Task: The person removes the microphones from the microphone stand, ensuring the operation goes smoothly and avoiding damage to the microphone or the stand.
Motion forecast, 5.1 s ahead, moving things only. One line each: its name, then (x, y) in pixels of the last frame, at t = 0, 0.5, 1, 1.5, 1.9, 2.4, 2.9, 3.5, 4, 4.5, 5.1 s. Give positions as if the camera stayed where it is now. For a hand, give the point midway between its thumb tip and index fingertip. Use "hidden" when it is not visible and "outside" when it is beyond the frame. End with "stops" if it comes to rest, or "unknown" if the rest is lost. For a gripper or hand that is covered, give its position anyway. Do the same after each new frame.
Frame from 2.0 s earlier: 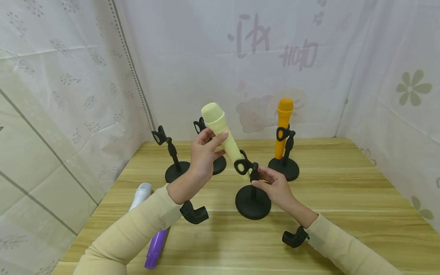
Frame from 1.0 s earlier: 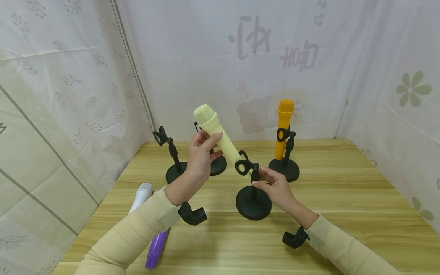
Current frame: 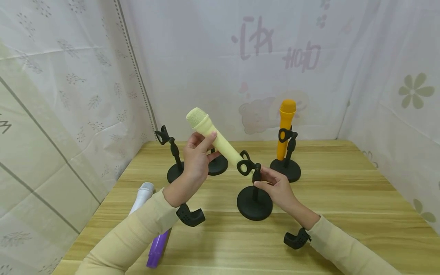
pale yellow microphone: (220, 143) (218, 141) (216, 141) (213, 140) (211, 140) (208, 141) (202, 139) (198, 142) (201, 152) (205, 161) (210, 178)
left hand: (207, 131) (205, 130) (203, 130) (199, 129) (197, 129) (194, 130) (187, 128) (182, 130) (187, 139) (192, 147) (202, 161)

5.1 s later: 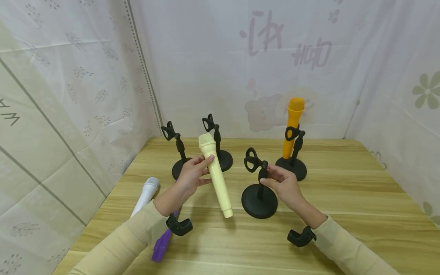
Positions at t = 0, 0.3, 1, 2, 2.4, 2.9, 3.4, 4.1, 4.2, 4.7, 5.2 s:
pale yellow microphone: (216, 175) (219, 183) (218, 192) (217, 204) (216, 210) (215, 215) (214, 217) (214, 219) stops
black microphone stand: (262, 186) (262, 185) (264, 178) (262, 155) (260, 148) (256, 144) (254, 141) (252, 142) (252, 142) (250, 142) (248, 143)
left hand: (208, 158) (212, 165) (212, 172) (213, 185) (212, 191) (213, 195) (212, 197) (211, 199) stops
right hand: (258, 174) (258, 174) (261, 166) (259, 141) (257, 134) (253, 129) (250, 128) (246, 129) (246, 129) (244, 130) (243, 132)

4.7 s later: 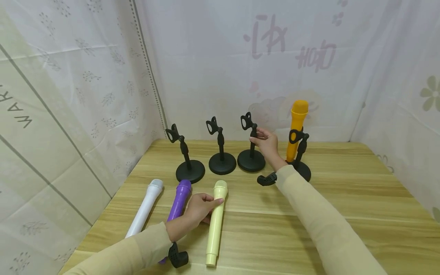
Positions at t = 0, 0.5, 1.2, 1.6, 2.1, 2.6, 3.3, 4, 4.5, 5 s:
left hand: (213, 202) (213, 202) (213, 202) (214, 201) (213, 201) (210, 201) (211, 185) (227, 168) (241, 160) (251, 151)
right hand: (247, 132) (246, 134) (245, 134) (246, 134) (247, 134) (249, 134) (256, 141) (263, 148) (272, 153) (289, 157)

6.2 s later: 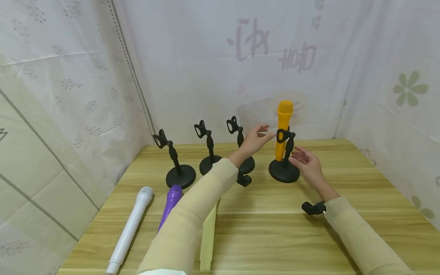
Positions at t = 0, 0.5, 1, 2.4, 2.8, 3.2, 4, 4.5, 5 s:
orange microphone: (283, 130) (283, 130) (282, 130) (282, 130) (282, 131) (278, 137) (278, 146) (279, 152) (280, 157)
black microphone stand: (287, 155) (287, 155) (287, 155) (287, 154) (288, 156) (286, 164) (286, 176) (288, 182) (288, 186)
left hand: (268, 129) (274, 122) (280, 121) (281, 121) (280, 121) (277, 127) (278, 137) (280, 144) (281, 151)
right hand: (288, 152) (286, 148) (284, 147) (285, 145) (285, 147) (283, 153) (283, 164) (285, 170) (286, 176)

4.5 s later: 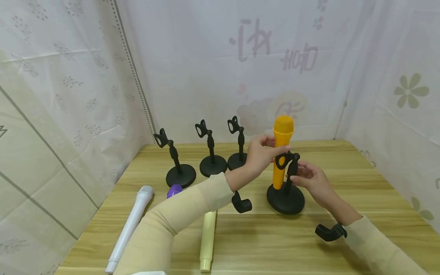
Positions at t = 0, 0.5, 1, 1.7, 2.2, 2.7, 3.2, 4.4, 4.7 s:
orange microphone: (280, 152) (282, 157) (282, 161) stops
black microphone stand: (289, 182) (290, 187) (290, 190) stops
left hand: (281, 144) (282, 151) (282, 154) (282, 157) (281, 159) (280, 157) (280, 157) (280, 156) (280, 153)
right hand: (286, 171) (287, 177) (288, 180) stops

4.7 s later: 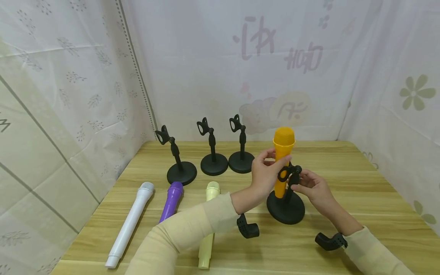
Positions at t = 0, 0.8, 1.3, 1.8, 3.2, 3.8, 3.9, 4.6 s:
orange microphone: (282, 162) (283, 155) (283, 149) (278, 139) (270, 134) (261, 128) (260, 129) (250, 131)
left hand: (282, 152) (281, 145) (281, 136) (274, 126) (262, 119) (249, 112) (248, 113) (241, 118)

